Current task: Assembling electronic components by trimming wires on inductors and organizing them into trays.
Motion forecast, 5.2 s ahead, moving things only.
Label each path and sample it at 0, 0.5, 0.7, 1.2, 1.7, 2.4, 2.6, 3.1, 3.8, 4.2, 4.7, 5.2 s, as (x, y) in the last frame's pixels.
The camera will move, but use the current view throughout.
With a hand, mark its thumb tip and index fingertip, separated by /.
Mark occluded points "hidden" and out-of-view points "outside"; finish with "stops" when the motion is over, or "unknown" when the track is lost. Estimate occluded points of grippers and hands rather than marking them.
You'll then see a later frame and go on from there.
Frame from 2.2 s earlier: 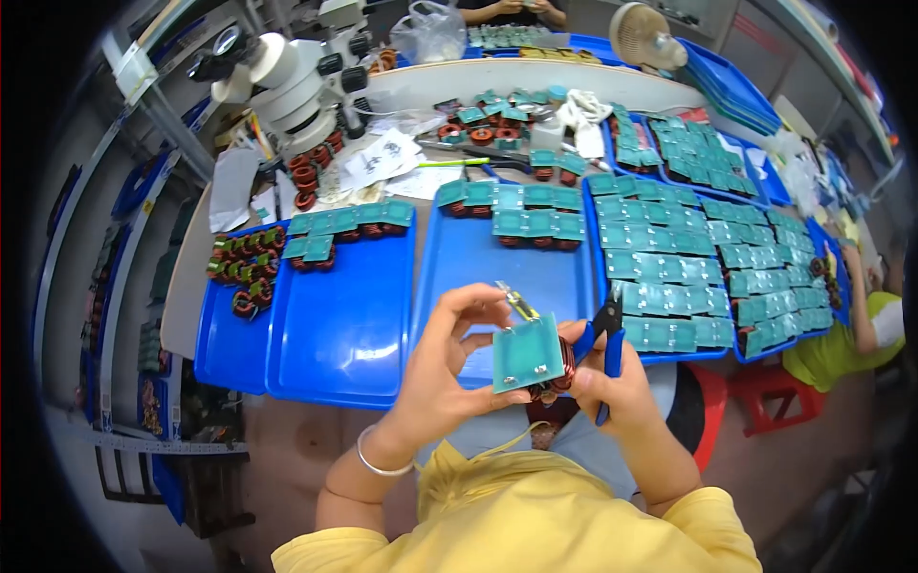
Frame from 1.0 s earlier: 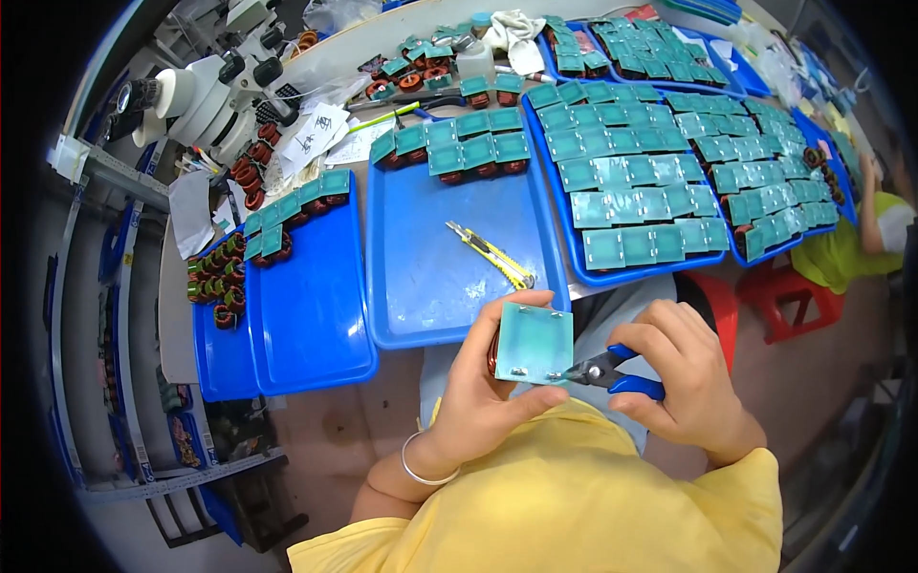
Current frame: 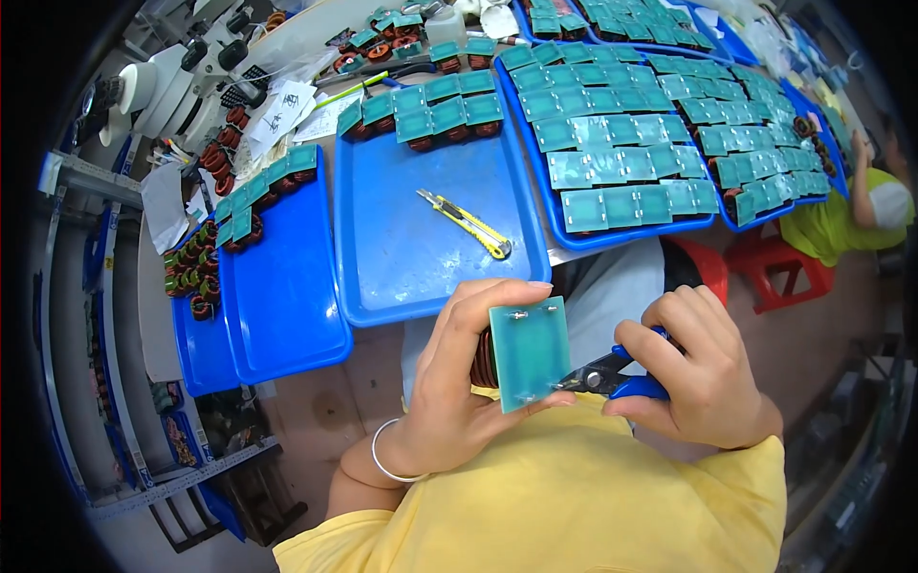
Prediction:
blue-handled wire cutters: (614, 377) (593, 361) (563, 356) (592, 370) (600, 387) (563, 347) (557, 343) (597, 336) (604, 367) (600, 364) (565, 358) (583, 347)
copper inductor with green board: (525, 352) (550, 339) (532, 344) (554, 346) (558, 352) (537, 349) (528, 347) (544, 346) (551, 378) (549, 374) (529, 347) (553, 354)
left hand: (574, 415)/(533, 290) (567, 359)/(554, 332) (552, 351)/(533, 360) (563, 376)/(561, 323) (570, 399)/(566, 318) (546, 351)/(541, 344) (536, 339)/(531, 361) (558, 379)/(557, 333) (555, 415)/(561, 348) (551, 408)/(561, 343) (540, 345)/(539, 359) (561, 393)/(566, 333)
right hand: (605, 406)/(624, 337) (592, 375)/(603, 370) (564, 357)/(576, 374) (588, 390)/(600, 361) (592, 411)/(615, 367) (562, 351)/(577, 359) (548, 336)/(573, 364) (588, 351)/(601, 336) (597, 391)/(625, 354) (597, 391)/(617, 350) (559, 352)/(580, 380) (577, 366)/(596, 340)

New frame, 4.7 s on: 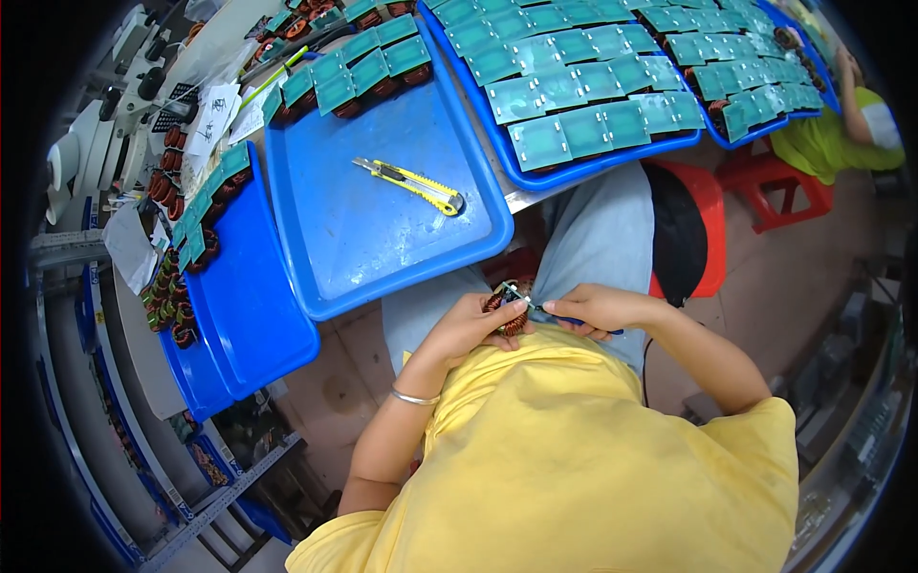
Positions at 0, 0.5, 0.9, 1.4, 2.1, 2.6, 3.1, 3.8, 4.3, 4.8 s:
blue-handled wire cutters: (554, 311) (563, 304) (569, 317) (573, 328) (544, 313) (591, 289) (384, 206) (305, 134) (353, 123) (596, 194)
copper inductor with green board: (508, 308) (522, 326) (523, 344) (525, 357) (514, 324) (506, 326) (380, 237) (305, 113) stops
copper inductor with green board: (237, 160) (237, 160) (237, 160) (237, 160) (237, 160) (237, 160) (237, 160) (243, 164) (267, 213) (329, 222)
left hand: (521, 302)/(525, 317) (545, 363)/(541, 291) (542, 376)/(538, 303) (542, 391)/(539, 315) (526, 317)/(530, 327) (510, 348)/(536, 309) (365, 307)/(372, 245) (259, 179)/(234, 149) (329, 272)/(290, 152) (473, 318)/(366, 173)
right hand: (545, 306)/(574, 333) (559, 329)/(578, 295) (565, 346)/(590, 302) (569, 360)/(591, 307) (540, 309)/(567, 333) (563, 333)/(571, 299) (395, 260)/(353, 199) (323, 148)/(299, 112) (338, 158)/(325, 170) (457, 303)/(488, 174)

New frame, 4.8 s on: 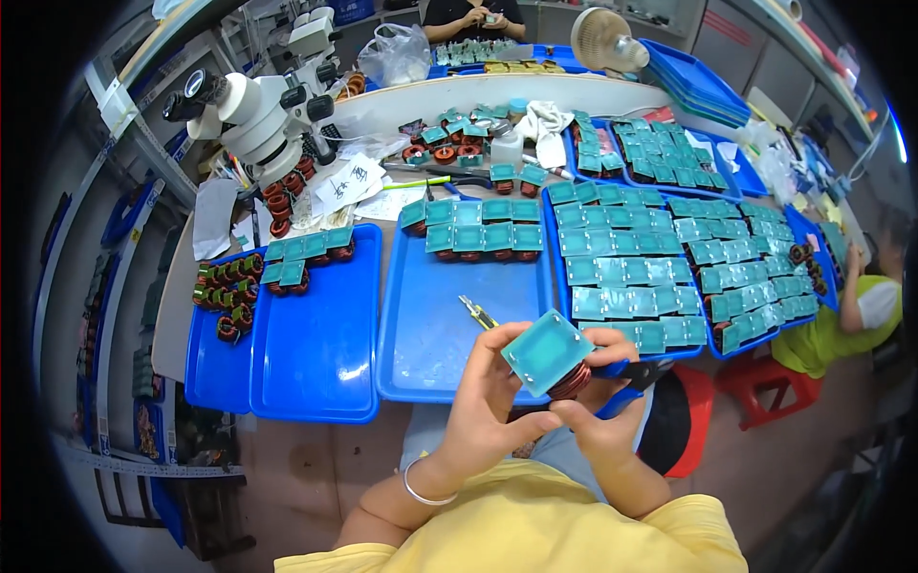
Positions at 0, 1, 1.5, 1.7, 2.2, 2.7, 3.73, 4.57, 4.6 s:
blue-handled wire cutters: (631, 377) (617, 409) (618, 312) (737, 195) (743, 187) (756, 212) (581, 364) (580, 430) (578, 432)
copper inductor with green board: (549, 357) (515, 378) (606, 306) (725, 187) (735, 190) (743, 205) (724, 190) stops
copper inductor with green board: (340, 241) (340, 241) (340, 241) (340, 241) (340, 241) (341, 247) (502, 334) (514, 395) (515, 397)
left hand: (562, 420)/(526, 330) (472, 366)/(540, 356) (488, 350)/(469, 294) (388, 343)/(381, 315) (303, 328)/(292, 314) (351, 264)/(339, 232) (507, 404)/(469, 315) (545, 433)/(502, 338) (548, 438)/(503, 339)
right hand: (546, 414)/(586, 355) (559, 425)/(577, 384) (596, 337)/(597, 286) (716, 204)/(731, 179) (748, 194)/(743, 176) (751, 216)/(751, 190) (500, 390)/(534, 331) (568, 457)/(596, 403) (567, 460)/(597, 405)

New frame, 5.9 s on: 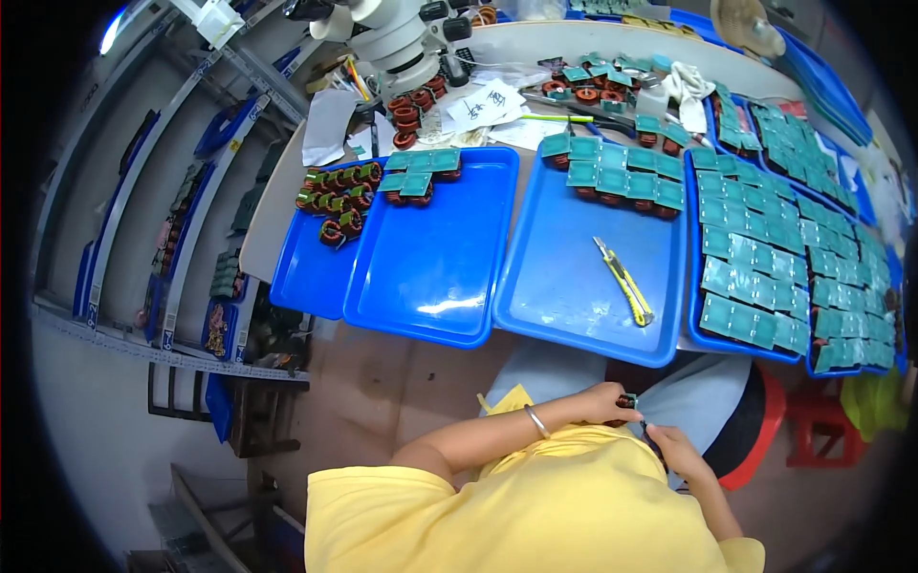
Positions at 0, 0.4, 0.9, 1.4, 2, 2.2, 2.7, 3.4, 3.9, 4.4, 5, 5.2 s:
blue-handled wire cutters: (648, 434) (681, 416) (676, 431) (677, 440) (677, 443) (721, 429) (720, 411) (707, 423) (710, 425) (697, 429) (692, 409) (650, 418)
copper inductor with green board: (625, 404) (639, 393) (651, 394) (655, 399) (657, 400) (664, 393) (665, 392) (662, 424) (660, 424) (667, 432) (666, 411) (640, 405)
left hand: (639, 417)/(623, 401) (645, 406)/(647, 378) (648, 433)/(658, 365) (645, 444)/(664, 366) (648, 445)/(668, 372) (658, 431)/(670, 365) (668, 388)/(673, 382) (653, 472)/(672, 394) (655, 469)/(670, 396) (659, 463)/(685, 398) (654, 445)/(679, 387) (649, 423)/(635, 424)
right hand: (649, 425)/(648, 448) (670, 424)/(677, 419) (664, 451)/(694, 418) (666, 458)/(699, 427) (658, 467)/(691, 430) (694, 455)/(721, 421) (707, 421)/(712, 411) (692, 444)/(728, 407) (695, 444)/(731, 411) (680, 454)/(722, 412) (676, 432)/(705, 407) (649, 416)/(644, 423)

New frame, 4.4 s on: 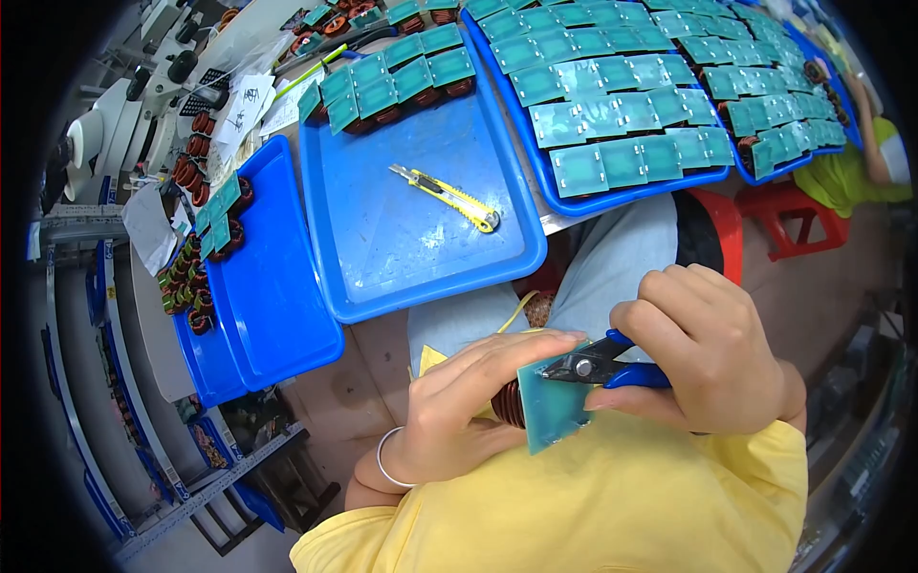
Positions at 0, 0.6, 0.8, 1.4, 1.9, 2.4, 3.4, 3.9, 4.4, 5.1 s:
blue-handled wire cutters: (602, 365) (600, 317) (581, 315) (621, 311) (697, 168) (613, 167) outside outside (428, 75) (309, 85)
copper inductor with green board: (549, 398) (552, 352) (552, 317) (575, 310) (550, 221) (540, 229) outside outside (416, 115) (305, 137)
left hand: (573, 421)/(562, 334) (567, 386)/(562, 305) (575, 329)/(562, 335) (579, 330)/(592, 303) (559, 222)/(564, 175) (570, 271)/(494, 147) (318, 259)/(297, 239) (382, 168)/(368, 136) (231, 286)/(216, 274) (245, 244)/(224, 221)
right hand: (592, 407)/(632, 327) (590, 359)/(618, 305) (576, 316)/(579, 321) (595, 357)/(575, 283) (653, 238)/(634, 160) (572, 294)/(555, 169) outside outside (422, 132)/(441, 78) (310, 129)/(334, 89)

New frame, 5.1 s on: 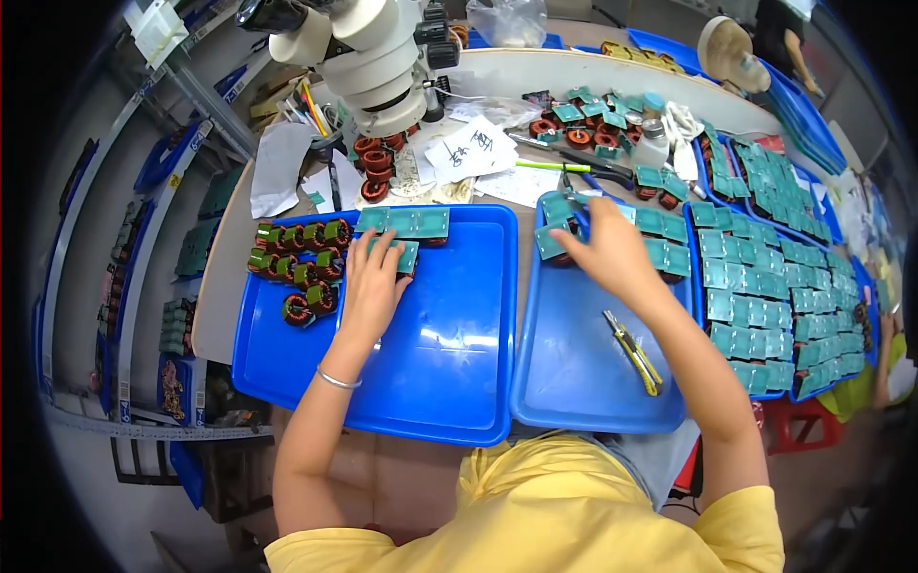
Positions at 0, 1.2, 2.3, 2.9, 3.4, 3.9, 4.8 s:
blue-handled wire cutters: (577, 201) (751, 418) (707, 392) (679, 445) (681, 450) (683, 451) (678, 488)
copper inductor with green board: (403, 258) (672, 443) (645, 393) (643, 418) (651, 424) (663, 425) (660, 465)
left hand: (401, 278)/(400, 244) (651, 467)/(641, 412) (629, 393)/(638, 353) (653, 455)/(652, 373) (657, 461)/(663, 383) (662, 462)/(669, 388) (663, 487)/(662, 448)
right hand: (558, 238)/(591, 219) (689, 464)/(720, 409) (686, 423)/(695, 379) (664, 471)/(694, 423) (663, 472)/(695, 430) (662, 479)/(695, 434) (667, 499)/(681, 489)

